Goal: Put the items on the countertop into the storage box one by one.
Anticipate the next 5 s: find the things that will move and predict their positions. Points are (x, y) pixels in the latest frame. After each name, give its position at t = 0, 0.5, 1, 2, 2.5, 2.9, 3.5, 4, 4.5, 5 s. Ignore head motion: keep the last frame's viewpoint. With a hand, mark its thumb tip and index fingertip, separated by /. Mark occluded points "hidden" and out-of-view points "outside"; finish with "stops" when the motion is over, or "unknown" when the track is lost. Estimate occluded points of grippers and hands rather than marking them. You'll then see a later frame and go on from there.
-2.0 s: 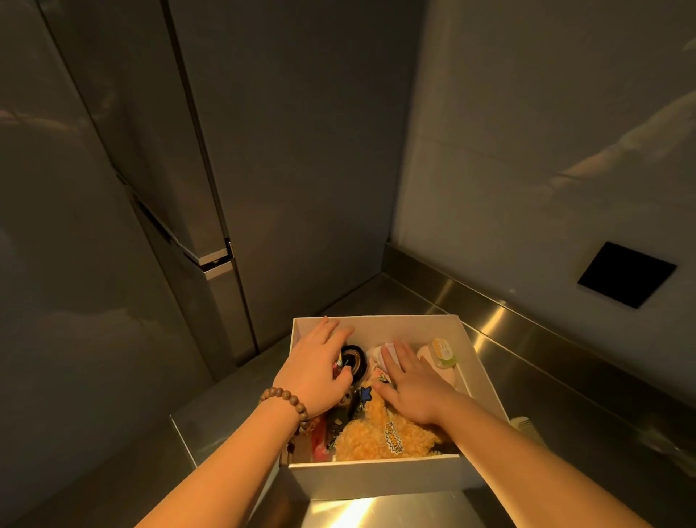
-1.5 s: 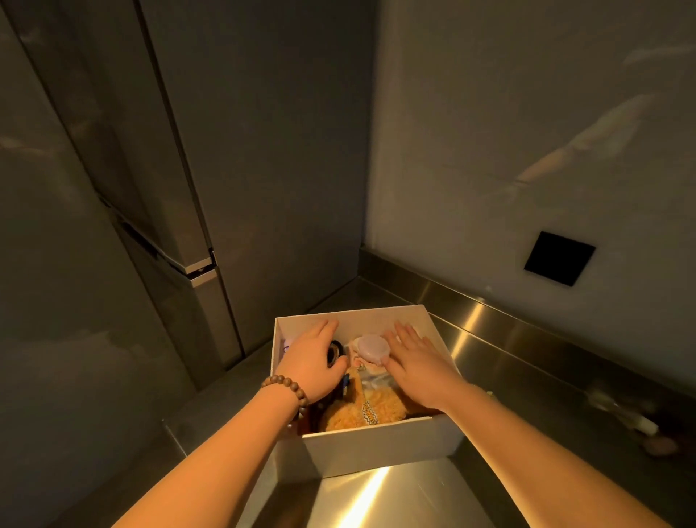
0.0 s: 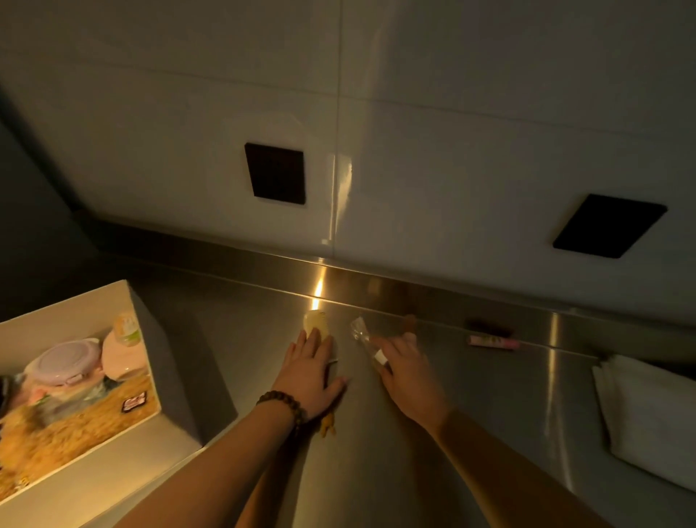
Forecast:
cream comb with wooden handle: (315, 324) (316, 323) (314, 367) (152, 320) outside outside outside outside (50, 421) (50, 430)
small clear bottle with white cap: (368, 340) (354, 344) (337, 397) (173, 395) outside outside outside stops
left hand: (350, 374)/(330, 329) (352, 371)/(331, 329) (309, 411)/(320, 374) (100, 380)/(95, 391) outside outside outside outside outside/(1, 408) (3, 478)/(17, 405)
right hand: (379, 359)/(370, 334) (357, 358)/(357, 323) (348, 403)/(344, 366) (195, 378)/(197, 357) outside outside outside outside (14, 408)/outside outside/(24, 406)

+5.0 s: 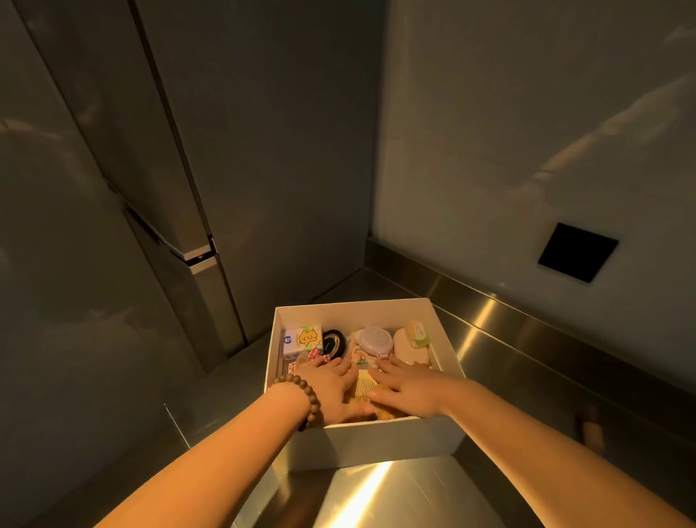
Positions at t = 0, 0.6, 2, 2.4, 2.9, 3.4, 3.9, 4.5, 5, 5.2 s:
cream comb with wooden handle: (365, 384) (344, 381) stops
pink lip balm tube: outside outside (607, 392) (437, 337) (333, 342) (301, 325) (291, 325) (293, 335) (294, 344) (294, 344)
small beige cosmetic bottle: (593, 435) (593, 435) (602, 388) (401, 332) (271, 352) (275, 343) (278, 352) (281, 353) hidden hidden
left hand: (374, 404)/(361, 359) (602, 437)/(577, 386) (592, 400)/(601, 372) (408, 337)/(399, 310) (284, 347)/(283, 328) (292, 336)/(288, 330) (291, 346)/(292, 335) (295, 346)/(290, 334) (299, 340)/(290, 313) (313, 340)/(294, 305)
right hand: (367, 390)/(364, 361) (621, 461)/(604, 428) (638, 408)/(615, 386) (444, 351)/(444, 343) (322, 353)/(318, 349) (288, 330)/(284, 321) (281, 331)/(273, 325) (290, 340)/(282, 332) (311, 338)/(304, 326) (329, 338)/(324, 316)

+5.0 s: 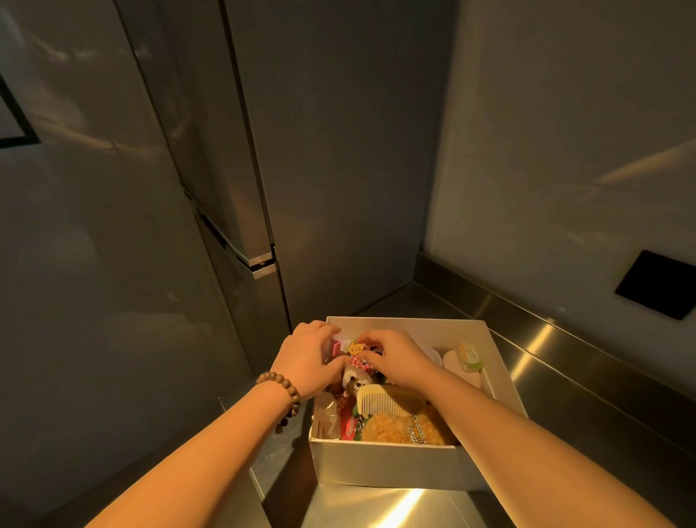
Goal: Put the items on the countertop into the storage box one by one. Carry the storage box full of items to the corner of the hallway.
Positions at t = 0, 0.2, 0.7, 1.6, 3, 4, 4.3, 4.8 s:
left hand: (349, 351)/(341, 324) (364, 353)/(346, 316) (371, 386)/(347, 353) (386, 467)/(369, 416) outside/(401, 435) unknown
right hand: (360, 350)/(353, 337) (379, 352)/(375, 329) (463, 386)/(485, 341) (516, 488)/(541, 421) outside/(644, 515) unknown

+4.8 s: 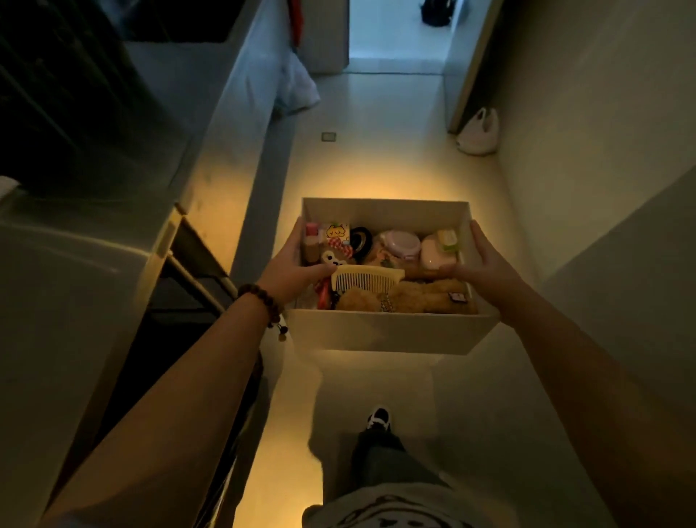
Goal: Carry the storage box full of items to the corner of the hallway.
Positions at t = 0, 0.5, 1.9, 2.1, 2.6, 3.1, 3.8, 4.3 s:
left hand: (335, 267)/(312, 214) (406, 181)/(402, 136) (560, 117)/(580, 101) (566, 140)/(586, 128) (534, 248)/(552, 237) (531, 277)/(545, 267) (517, 291)/(540, 279) (524, 306)/(548, 291)
right hand: (437, 260)/(465, 213) (487, 190)/(524, 168) (593, 162)/(643, 169) (586, 189)/(634, 199) (542, 287)/(568, 298) (537, 314)/(564, 326) (521, 317)/(548, 342) (531, 337)/(552, 355)

